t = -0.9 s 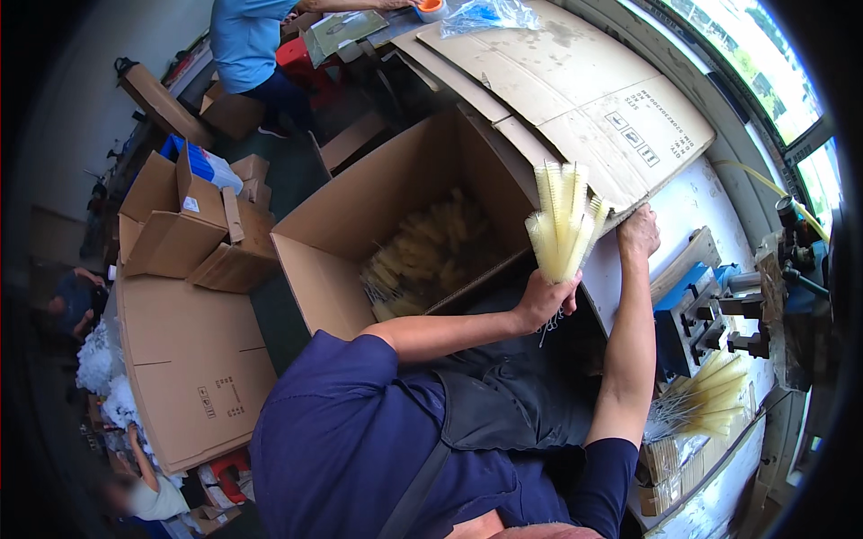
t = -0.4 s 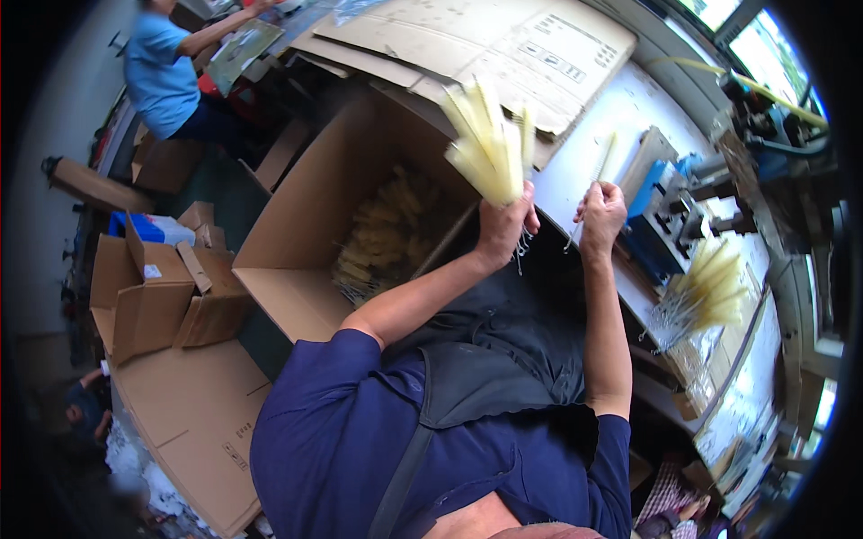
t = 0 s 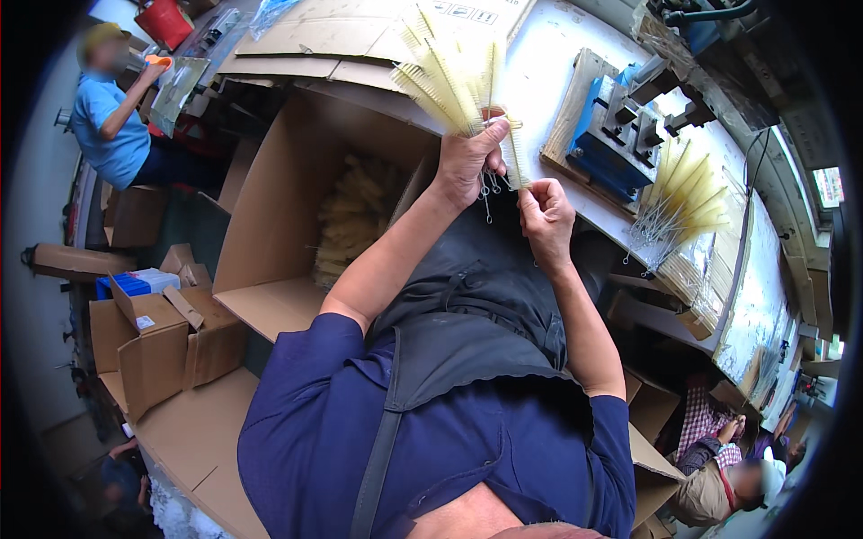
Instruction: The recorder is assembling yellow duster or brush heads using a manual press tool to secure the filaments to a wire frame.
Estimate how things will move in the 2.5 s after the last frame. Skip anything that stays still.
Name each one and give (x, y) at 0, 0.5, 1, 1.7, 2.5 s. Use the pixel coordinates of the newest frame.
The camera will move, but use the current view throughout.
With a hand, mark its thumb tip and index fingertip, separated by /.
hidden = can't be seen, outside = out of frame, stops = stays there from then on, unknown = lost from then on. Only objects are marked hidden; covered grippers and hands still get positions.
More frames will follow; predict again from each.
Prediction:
bunch of yellow wire-handled brushes: (461, 101) (495, 113) (519, 110) (495, 110) (495, 120)
single yellow wire-handled brush: (518, 172) (526, 198) (599, 172) (651, 157) hidden
left hand: (503, 123)/(502, 115) (523, 141)/(533, 136) (546, 144)/(553, 141) (521, 137)/(525, 138) (530, 147)/(530, 144)
right hand: (524, 191)/(527, 194) (550, 192)/(517, 205) (597, 183)/(585, 200) (651, 160)/(645, 173) (656, 157)/(658, 160)

